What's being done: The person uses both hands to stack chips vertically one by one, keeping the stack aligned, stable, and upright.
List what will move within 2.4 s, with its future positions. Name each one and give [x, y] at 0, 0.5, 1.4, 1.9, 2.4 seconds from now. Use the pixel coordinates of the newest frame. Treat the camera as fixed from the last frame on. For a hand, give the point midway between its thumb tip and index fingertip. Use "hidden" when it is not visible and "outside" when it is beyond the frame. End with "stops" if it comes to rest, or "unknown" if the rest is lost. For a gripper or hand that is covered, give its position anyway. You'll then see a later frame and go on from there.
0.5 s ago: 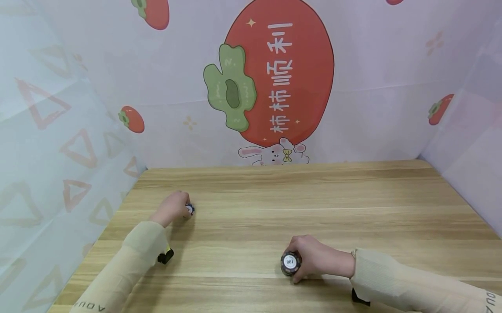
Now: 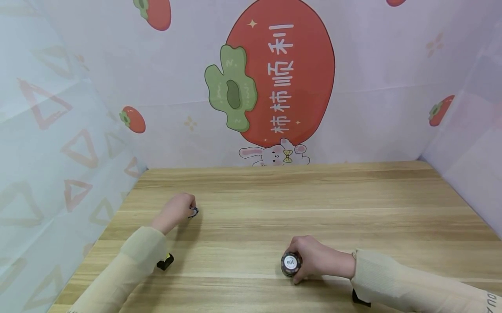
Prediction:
blue and white poker chip: [193, 211] [206, 214] [247, 235] [264, 251] [275, 256]
left hand: [189, 211] [202, 213] [246, 238] [264, 250] [272, 254]

